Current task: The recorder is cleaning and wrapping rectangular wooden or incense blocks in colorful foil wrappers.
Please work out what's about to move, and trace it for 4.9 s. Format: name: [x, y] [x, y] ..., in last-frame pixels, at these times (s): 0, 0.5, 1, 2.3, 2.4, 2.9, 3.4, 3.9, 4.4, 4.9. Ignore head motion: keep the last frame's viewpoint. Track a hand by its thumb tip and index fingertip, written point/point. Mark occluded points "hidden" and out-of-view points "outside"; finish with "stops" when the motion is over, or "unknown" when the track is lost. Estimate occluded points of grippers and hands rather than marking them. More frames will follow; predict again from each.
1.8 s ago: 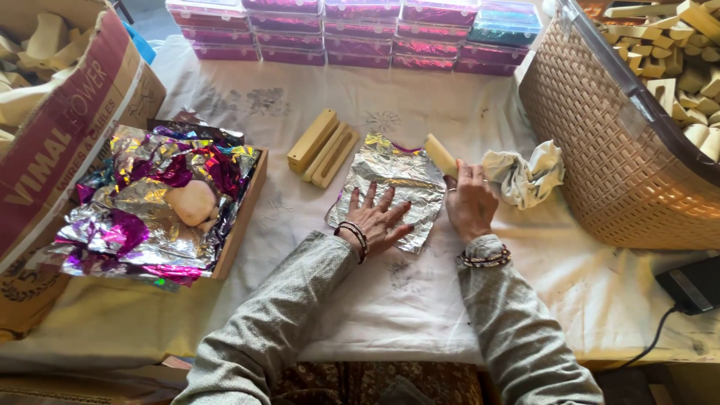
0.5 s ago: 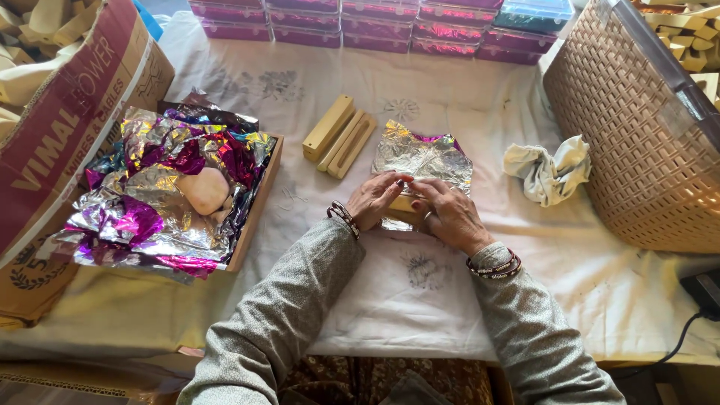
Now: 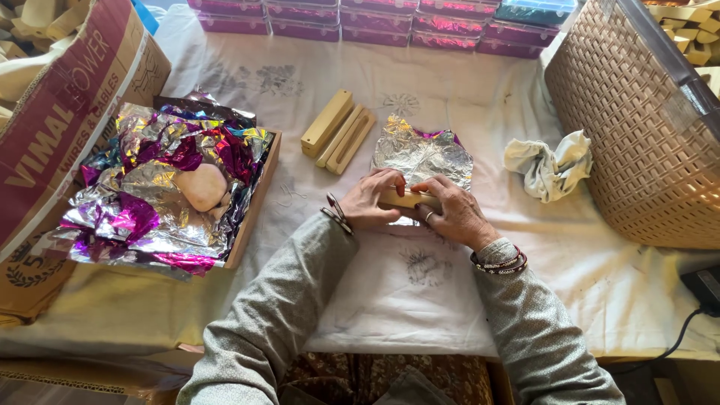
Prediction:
magenta and silver foil wrapper: [422, 163] [422, 163] [423, 164] [431, 170] [429, 169] [430, 168] [419, 165] [424, 173] [421, 170] [418, 182]
left hand: [396, 211]/[399, 186] [367, 225]/[399, 197] [380, 218]/[396, 201] [412, 208]/[415, 189] [412, 205]/[415, 186] [408, 203]/[414, 185] [393, 194]/[393, 173] [397, 187]/[393, 176] [400, 187]/[396, 172] [395, 191]/[392, 176]
right hand: [420, 210]/[415, 188] [422, 210]/[416, 188] [421, 210]/[416, 188] [437, 193]/[434, 188] [451, 191]/[451, 189] [430, 207]/[430, 191] [438, 194]/[430, 182] [442, 188]/[437, 183] [427, 204]/[436, 179] [440, 196]/[441, 187]

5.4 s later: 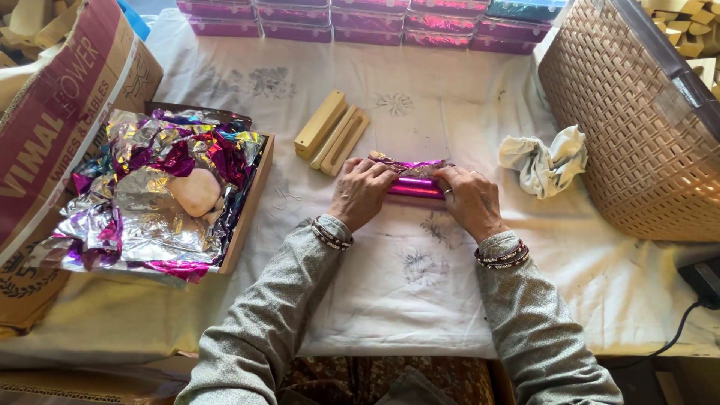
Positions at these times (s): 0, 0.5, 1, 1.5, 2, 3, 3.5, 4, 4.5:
white cleaning rag: [543, 161] [543, 161] [543, 161] [543, 161] [543, 161] [543, 161] [543, 161] [543, 161] [561, 163]
left hand: [393, 182]/[394, 175] [388, 184]/[394, 166] [388, 184]/[390, 167] [388, 182]/[387, 179] [393, 195]/[396, 175] [387, 190]/[387, 173] [390, 197]/[387, 170] [389, 190]/[391, 171] [390, 191]/[393, 172]
right hand: [438, 179]/[436, 173] [461, 164]/[470, 152] [430, 191]/[427, 173] [437, 187]/[431, 182] [429, 200]/[433, 176] [435, 187]/[435, 179] [443, 199]/[433, 176] [440, 189]/[435, 175] [538, 178]/[545, 158]

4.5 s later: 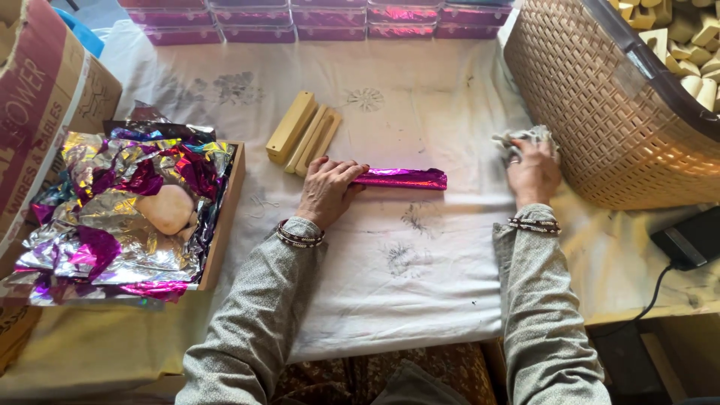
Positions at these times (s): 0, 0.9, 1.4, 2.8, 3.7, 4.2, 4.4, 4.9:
magenta and silver foil wrapper: [394, 178] [385, 175] [402, 140] [510, 108] stops
white cleaning rag: [529, 144] [521, 171] [521, 171] [521, 171] [417, 185] [420, 181] [427, 173] [373, 188]
pair of slotted wooden pieces: [314, 139] [314, 139] [314, 139] [314, 139] [319, 142] [333, 146] [369, 166] [408, 181]
left hand: [365, 187]/[366, 168] [359, 180]/[359, 163] [357, 177]/[354, 148] [352, 176]/[351, 158] [329, 164]/[308, 144] [330, 169]/[323, 158] [361, 184]/[355, 173] [372, 198]/[369, 190]
right hand: [509, 161]/[514, 140] [414, 191]/[409, 165] [430, 167]/[431, 144] [494, 136]/[542, 126] [410, 192]/[417, 161] [424, 187]/[423, 165] [431, 178]/[433, 157] [387, 200]/[376, 171]

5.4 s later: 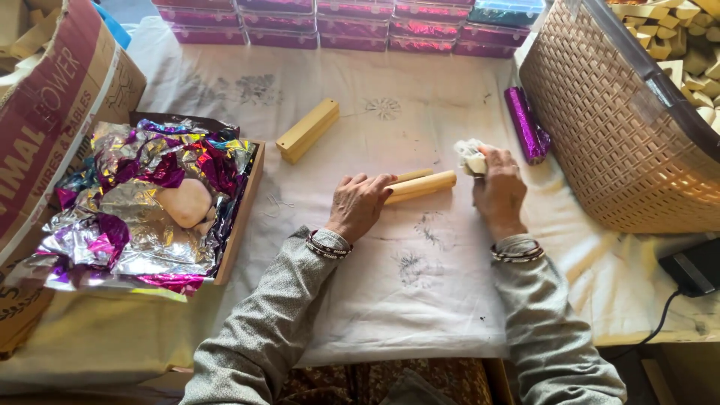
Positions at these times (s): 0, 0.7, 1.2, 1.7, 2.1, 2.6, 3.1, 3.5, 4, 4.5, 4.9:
white cleaning rag: [472, 159] [452, 159] [438, 173] [399, 191] [472, 165] [486, 175] [486, 175] [486, 175] [520, 164] [437, 153] [443, 176]
pair of slotted wooden pieces: [411, 186] [419, 187] [410, 190] [425, 196] [423, 195] [403, 183] [410, 193] [406, 187] [400, 175] [413, 196] [415, 193]
left hand: [392, 191]/[389, 185] [398, 204]/[395, 179] [397, 203]/[391, 179] [398, 216]/[392, 186] [400, 209]/[390, 183] [373, 174]/[377, 171] [399, 206]/[396, 187] [390, 203]/[390, 164] [380, 190]/[376, 169] [398, 210]/[398, 186] [397, 206]/[398, 183]
right hand: [476, 171]/[478, 150] [464, 172]/[466, 150] [441, 184]/[444, 161] [408, 200]/[401, 171] [460, 178]/[489, 147] [424, 199]/[426, 179] [418, 204]/[417, 175] [423, 198]/[420, 172] [452, 186]/[471, 151] [430, 179]/[438, 157] [444, 170]/[450, 159]

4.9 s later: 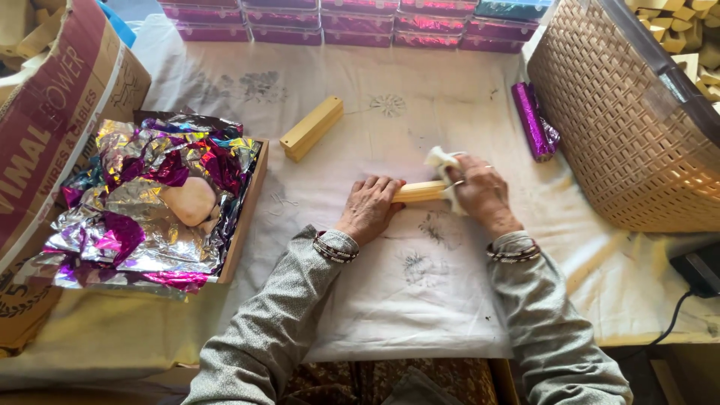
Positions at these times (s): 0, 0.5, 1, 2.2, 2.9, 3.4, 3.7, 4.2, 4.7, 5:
white cleaning rag: [448, 174] [404, 181] [472, 164] [431, 176] [410, 181] [413, 171] [431, 176] [401, 181] [451, 153] [411, 178]
pair of slotted wooden pieces: [419, 192] [420, 191] [421, 159] [416, 191] [408, 197] [406, 197] [413, 193] [429, 188] [418, 190] [407, 195]
left hand: [401, 205]/[402, 182] [401, 206]/[397, 184] [401, 188]/[392, 166] [403, 204]/[399, 180] [398, 202]/[394, 184] [404, 207]/[396, 186] stops
right hand: [448, 168]/[454, 158] [401, 199]/[403, 174] [478, 156]/[487, 147] [424, 201]/[430, 169] [408, 208]/[413, 171] [414, 190]/[426, 166] [426, 194]/[432, 168] [401, 214]/[401, 176] [454, 168]/[465, 153] [413, 206]/[415, 175]

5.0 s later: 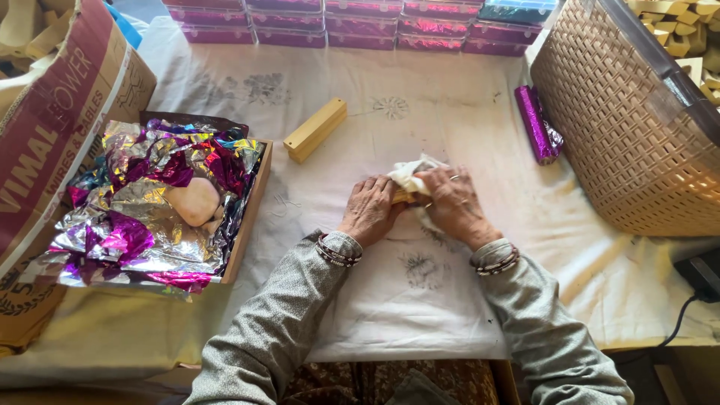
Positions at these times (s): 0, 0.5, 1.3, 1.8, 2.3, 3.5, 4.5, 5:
white cleaning rag: [413, 179] [413, 173] [404, 177] [485, 151] [492, 172] stops
pair of slotted wooden pieces: [408, 196] [405, 198] [429, 180] [427, 181] [411, 184] [408, 190] [398, 196] [397, 197]
left hand: [405, 205]/[398, 185] [399, 194]/[393, 185] [405, 205]/[391, 179] [408, 204]/[394, 187] [398, 186]/[395, 172] [395, 195]/[393, 173] [217, 185]/[213, 182] [147, 194]/[127, 175]
right hand: [415, 207]/[417, 176] [416, 191]/[424, 165] [412, 200]/[415, 168] [469, 177]/[488, 144] [425, 198]/[422, 174] [410, 208]/[416, 169] [402, 212]/[405, 191] [401, 210]/[405, 195]

